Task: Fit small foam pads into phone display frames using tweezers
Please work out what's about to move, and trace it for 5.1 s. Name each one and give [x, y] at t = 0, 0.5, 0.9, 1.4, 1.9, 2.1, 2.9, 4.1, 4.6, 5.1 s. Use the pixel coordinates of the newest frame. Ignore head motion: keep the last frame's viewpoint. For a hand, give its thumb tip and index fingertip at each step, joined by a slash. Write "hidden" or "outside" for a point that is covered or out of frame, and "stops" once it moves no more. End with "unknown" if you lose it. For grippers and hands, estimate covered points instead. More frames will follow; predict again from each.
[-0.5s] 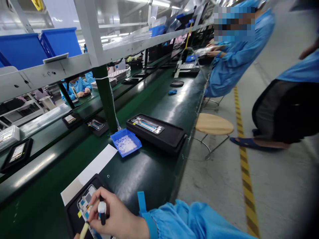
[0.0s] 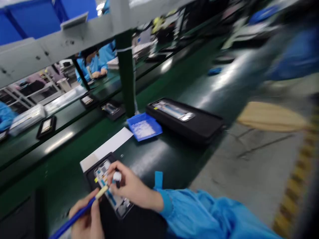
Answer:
blue pry stick with cream tip: [80, 212] [87, 193] [80, 202] [78, 197] [90, 193] [95, 191] [99, 184] [94, 194] [95, 193] [96, 189]
black tweezers with white tape: [118, 177] [127, 166] [140, 131] [110, 159] [121, 174] stops
left hand: [95, 200]/[84, 201] [94, 189]/[89, 188] [90, 193]/[83, 194] [89, 188]/[83, 192] [99, 190]/[93, 188] [103, 187]/[98, 185] [106, 183]/[105, 179] [104, 188]/[100, 186] [104, 187]/[101, 184] [105, 185]/[102, 182]
right hand: [109, 192]/[110, 175] [117, 169]/[120, 161] [140, 132]/[135, 127] [112, 163]/[104, 162] [121, 178]/[112, 176] stops

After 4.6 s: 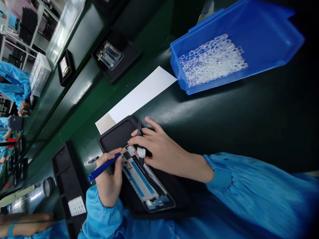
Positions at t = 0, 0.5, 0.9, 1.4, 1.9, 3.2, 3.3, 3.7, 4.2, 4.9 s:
blue pry stick with cream tip: [106, 165] [107, 161] [100, 159] [101, 155] [99, 157] [103, 157] [103, 156] [103, 155] [108, 162] [91, 156]
black tweezers with white tape: [141, 145] [141, 145] [141, 145] [144, 152] [143, 146] stops
left hand: [118, 158]/[113, 157] [118, 156]/[114, 155] [113, 155]/[105, 157] [109, 152]/[99, 151] [111, 154]/[99, 153] [115, 156]/[108, 153] [115, 155]/[108, 153] [116, 155]/[110, 152] [119, 156]/[118, 155] [102, 153]/[96, 155]
right hand: [143, 148]/[129, 146] [142, 147]/[130, 146] [142, 147]/[130, 145] [131, 151]/[127, 151] [132, 150]/[128, 145] [142, 145]/[130, 146] [142, 145]/[130, 147] [142, 145]/[130, 146] [139, 145]/[130, 146] [138, 145]/[130, 147]

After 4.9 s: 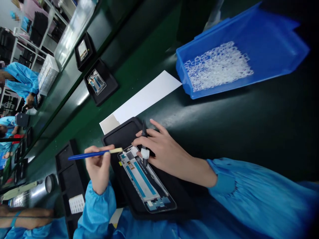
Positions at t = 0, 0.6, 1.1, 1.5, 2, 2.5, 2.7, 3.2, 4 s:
blue pry stick with cream tip: [95, 154] [132, 166] [110, 125] [115, 127] [115, 127] [112, 136] [122, 142] [124, 142] [129, 142]
black tweezers with white tape: [145, 146] [146, 148] [130, 96] [126, 104] [125, 104] [145, 137] [145, 140] [146, 140] [145, 144]
left hand: [105, 151]/[100, 152] [123, 158]/[129, 151] [108, 126]/[116, 121] [112, 128]/[121, 123] [113, 128]/[122, 122] [115, 136]/[118, 138] [126, 145]/[124, 151] [127, 145]/[124, 151] [128, 147]/[128, 146]
right hand: [141, 146]/[133, 147] [138, 145]/[133, 145] [117, 98]/[122, 101] [117, 110]/[123, 109] [116, 111]/[123, 109] [128, 140]/[139, 143] [129, 143]/[139, 147] [130, 142]/[139, 147] [130, 146]/[139, 149]

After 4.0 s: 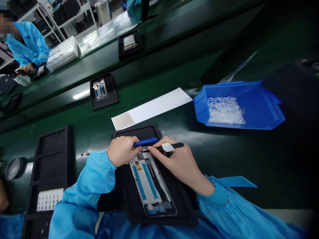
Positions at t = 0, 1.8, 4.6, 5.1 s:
blue pry stick with cream tip: [141, 143] [77, 139] [86, 150] [118, 156]
black tweezers with white tape: [166, 147] hidden [177, 170] [170, 173]
left hand: [138, 147]/[136, 148] [81, 140]/[81, 139] [104, 152]/[106, 153] [144, 159]/[137, 166]

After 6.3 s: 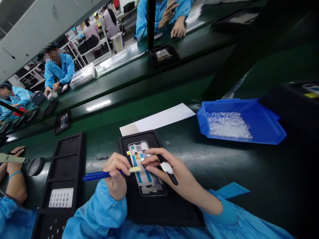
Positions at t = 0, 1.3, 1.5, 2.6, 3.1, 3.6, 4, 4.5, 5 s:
blue pry stick with cream tip: [112, 174] [125, 142] [125, 142] [132, 146] [129, 142] [140, 159] [129, 147] [131, 131] [132, 134]
black tweezers with white tape: [166, 168] [157, 151] [157, 152] [157, 152] [157, 151] [157, 153] [184, 121] [149, 113] [154, 118]
left hand: [110, 170]/[127, 175] [133, 146]/[129, 141] [133, 146]/[129, 141] [140, 147]/[140, 144] [136, 144]/[133, 141] [132, 153]/[139, 149] [128, 140]/[135, 136] [129, 131]/[138, 127] [128, 130]/[140, 129]
right hand: [146, 164]/[146, 154] [153, 149]/[144, 142] [155, 150]/[144, 143] [156, 150]/[145, 143] [154, 150]/[145, 144] [150, 148]/[144, 145] [166, 117]/[158, 117] [140, 113]/[143, 116] [146, 121]/[150, 122]

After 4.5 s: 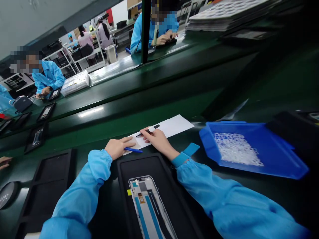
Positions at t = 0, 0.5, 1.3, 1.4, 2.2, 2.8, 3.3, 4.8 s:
blue pry stick with cream tip: [129, 149] [130, 153] [121, 143] [133, 159] [141, 165] [141, 166] [144, 169] [74, 158]
black tweezers with white tape: [149, 130] [154, 137] [178, 174] [171, 173] [168, 172] [169, 173] [169, 174] hidden
black tray with phone display frame: [151, 202] [151, 202] [151, 202] [151, 202] [151, 202] [151, 202] [151, 202] [104, 140]
left hand: [126, 149]/[136, 145] [125, 148]/[138, 146] [129, 148]/[129, 149] [139, 164]/[136, 167] [143, 172]/[139, 177] [142, 173]/[139, 177] [142, 175]/[141, 175] [85, 155]/[84, 153]
right hand: [139, 130]/[141, 133] [145, 139]/[150, 140] [159, 168]/[165, 177] [155, 170]/[160, 178] [153, 169]/[159, 177] [154, 169]/[160, 179] [155, 170]/[164, 179] outside/[265, 238]

